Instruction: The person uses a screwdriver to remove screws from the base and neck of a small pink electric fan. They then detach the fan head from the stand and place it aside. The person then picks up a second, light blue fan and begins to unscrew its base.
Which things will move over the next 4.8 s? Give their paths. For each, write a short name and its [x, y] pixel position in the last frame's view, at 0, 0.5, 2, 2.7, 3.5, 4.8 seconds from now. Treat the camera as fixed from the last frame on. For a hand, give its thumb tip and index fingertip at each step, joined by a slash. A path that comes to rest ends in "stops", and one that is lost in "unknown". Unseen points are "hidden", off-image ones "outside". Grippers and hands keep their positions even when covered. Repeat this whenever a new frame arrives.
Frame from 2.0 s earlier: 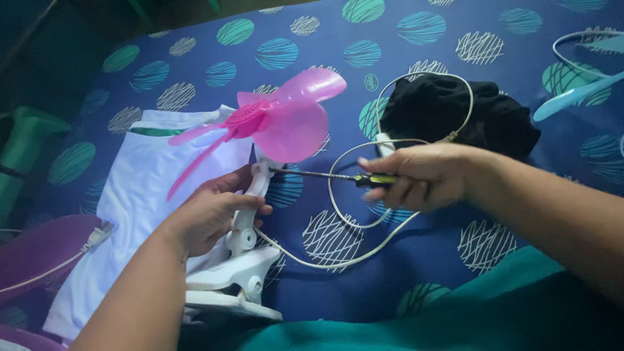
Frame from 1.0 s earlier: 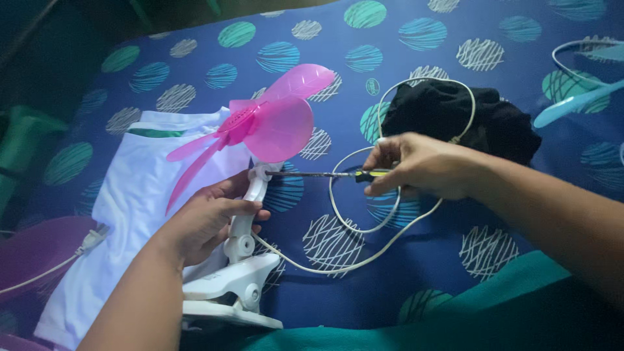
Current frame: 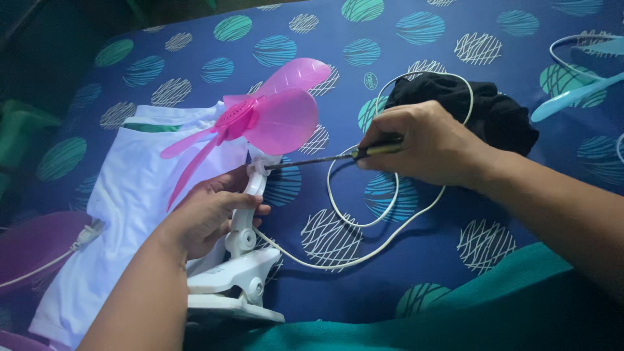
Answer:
black and yellow screwdriver: [346, 156] [349, 173] [344, 157] [344, 159] [346, 161] [348, 192]
right hand: [365, 164]/[370, 148] [364, 153]/[372, 180] [366, 152]/[370, 151] [363, 170]/[359, 152] [361, 173]/[363, 154] [353, 168]/[356, 198]

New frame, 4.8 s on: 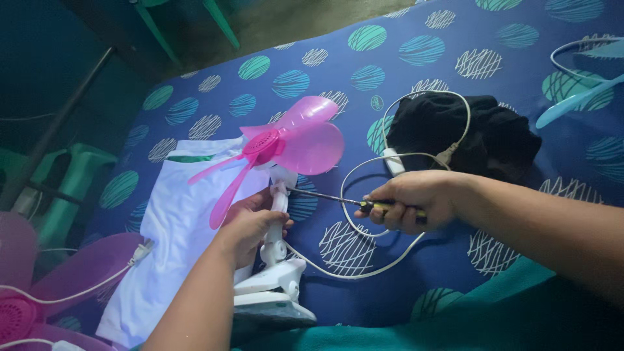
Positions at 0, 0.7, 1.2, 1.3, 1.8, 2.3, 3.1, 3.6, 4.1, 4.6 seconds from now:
pink clip fan with white stand: [280, 195] [281, 193] [277, 197] [277, 197] [276, 196] [277, 198] [274, 195] [259, 184] [264, 187] [270, 171]
black and yellow screwdriver: [359, 204] [357, 176] [353, 190] [353, 192] [352, 193] [343, 180] [349, 181] [359, 135] [359, 147] [352, 176]
left hand: [286, 217]/[284, 190] [290, 217]/[285, 190] [286, 219]/[284, 193] [285, 216]/[286, 192] [284, 217]/[283, 193] [285, 218]/[281, 190] [281, 214]/[284, 196] [271, 187]/[269, 175] [267, 189]/[274, 184] [269, 166]/[285, 178]
right hand: [361, 182]/[367, 209] [366, 175]/[368, 171] [359, 201]/[364, 197] [358, 193]/[367, 197] [359, 192]/[366, 195] [346, 181]/[341, 173] [354, 193]/[349, 180] [367, 145]/[366, 134] [367, 152]/[365, 146] [352, 197]/[357, 197]

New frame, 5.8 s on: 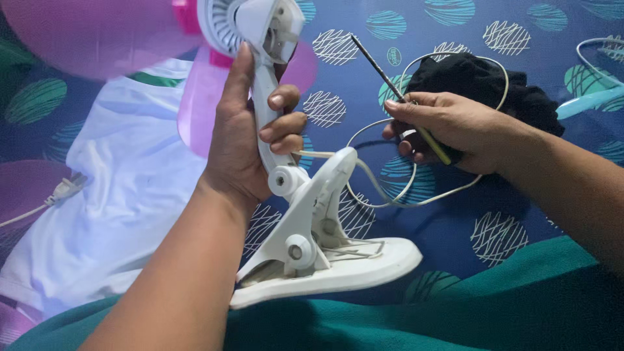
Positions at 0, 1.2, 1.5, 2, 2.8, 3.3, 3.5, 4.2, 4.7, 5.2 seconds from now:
pink clip fan with white stand: [265, 88] [354, 124] [361, 113] [165, 85] outside outside [5, 189] hidden hidden hidden
black and yellow screwdriver: [403, 101] [437, 53] [431, 62] [447, 36] [364, 170] [430, 197] [476, 197] [553, 176] [528, 170] [491, 159]
light blue clip fan with white stand: [600, 100] [600, 100] [600, 100] [600, 100] [600, 100] [600, 100] [600, 100] [600, 100] [600, 100] outside
left hand: [237, 47]/[285, 55] [376, 113]/[379, 127] [368, 88]/[378, 108] [180, 29]/[202, 53] [29, 141]/[45, 173] [40, 159]/[5, 164] [58, 154]/[24, 160] [613, 140]/[573, 199] [559, 159]/[559, 168] [520, 143]/[515, 155]
right hand: [393, 103]/[392, 120] [410, 70]/[409, 66] [407, 71]/[398, 76] [433, 41]/[422, 60] [341, 178]/[340, 182] [391, 199]/[390, 209] [443, 204]/[447, 214] [561, 234]/[524, 216] outside outside

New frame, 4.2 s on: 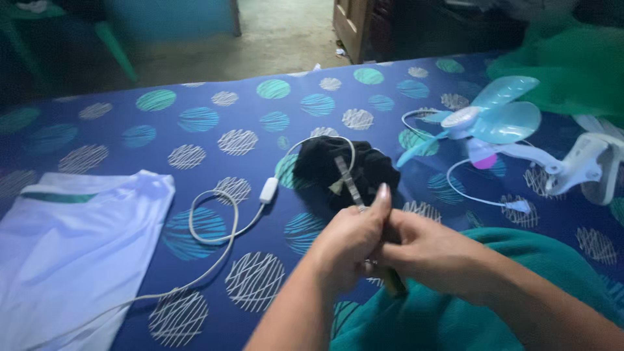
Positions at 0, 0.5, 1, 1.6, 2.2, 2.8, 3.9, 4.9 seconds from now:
black and yellow screwdriver: [365, 214] [369, 213] [346, 211] [288, 233] [253, 262] [252, 234] [29, 261] [59, 277]
light blue clip fan with white stand: [507, 148] [507, 148] [505, 151] [441, 140] [334, 190] [344, 156] [306, 168] [306, 168]
left hand: [384, 187]/[392, 225] [379, 202]/[388, 207] [357, 197]/[362, 204] [318, 217]/[309, 220] [277, 262]/[280, 256] [265, 240]/[251, 221] [93, 238]/[105, 247] [96, 263]/[107, 265]
right hand: [364, 249]/[359, 244] [500, 134]/[522, 110] [500, 124]/[486, 109] [472, 76]/[453, 43] [364, 157]/[346, 121] [370, 93]/[370, 72] [227, 256]/[225, 179] [226, 210]/[244, 231]

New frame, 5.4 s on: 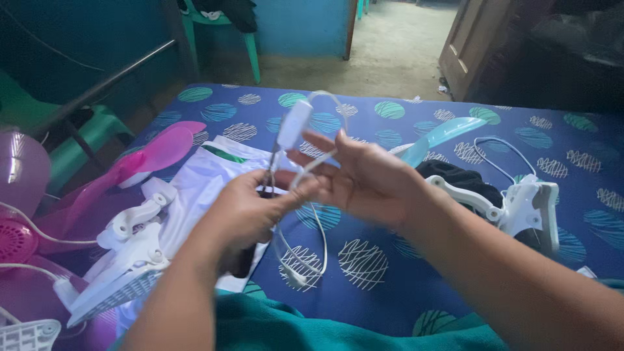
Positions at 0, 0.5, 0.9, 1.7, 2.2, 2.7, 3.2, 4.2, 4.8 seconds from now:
black and yellow screwdriver: [264, 195] hidden hidden [122, 209] [130, 204] [241, 156] [245, 189] [220, 142] [239, 186]
white shirt with green collar: [207, 205] [207, 205] [223, 216] [232, 219] [314, 191] [309, 183] [316, 188] [306, 159] [301, 189]
right hand: [340, 125]/[298, 134] [296, 190]/[290, 194] [281, 179]/[297, 184] [257, 172]/[264, 159] [341, 133]/[355, 137] [352, 126]/[372, 124] [341, 136]/[349, 119] [343, 92]/[346, 94] [294, 202]/[311, 164]

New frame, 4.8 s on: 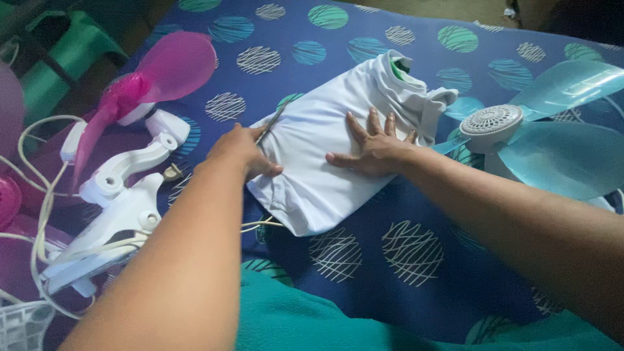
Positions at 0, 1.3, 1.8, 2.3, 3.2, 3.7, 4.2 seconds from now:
black and yellow screwdriver: [259, 139] hidden [365, 175] [359, 190] [427, 269] [437, 266] [513, 203]
light blue clip fan with white stand: [527, 161] [551, 187] [538, 148] [535, 184] [548, 203] [543, 196] [583, 221]
white shirt with green collar: [336, 146] [301, 148] [276, 151] stops
left hand: [280, 171]/[263, 129] [282, 147]/[259, 146] [403, 169]/[390, 178] [384, 173]/[380, 186] [474, 292]/[472, 277] [481, 293]/[467, 277] [554, 243]/[505, 212]
right hand: [329, 165]/[351, 114] [544, 210]/[538, 181] [519, 155]/[525, 171] [568, 220]/[549, 201] [613, 298]/[563, 245] outside outside

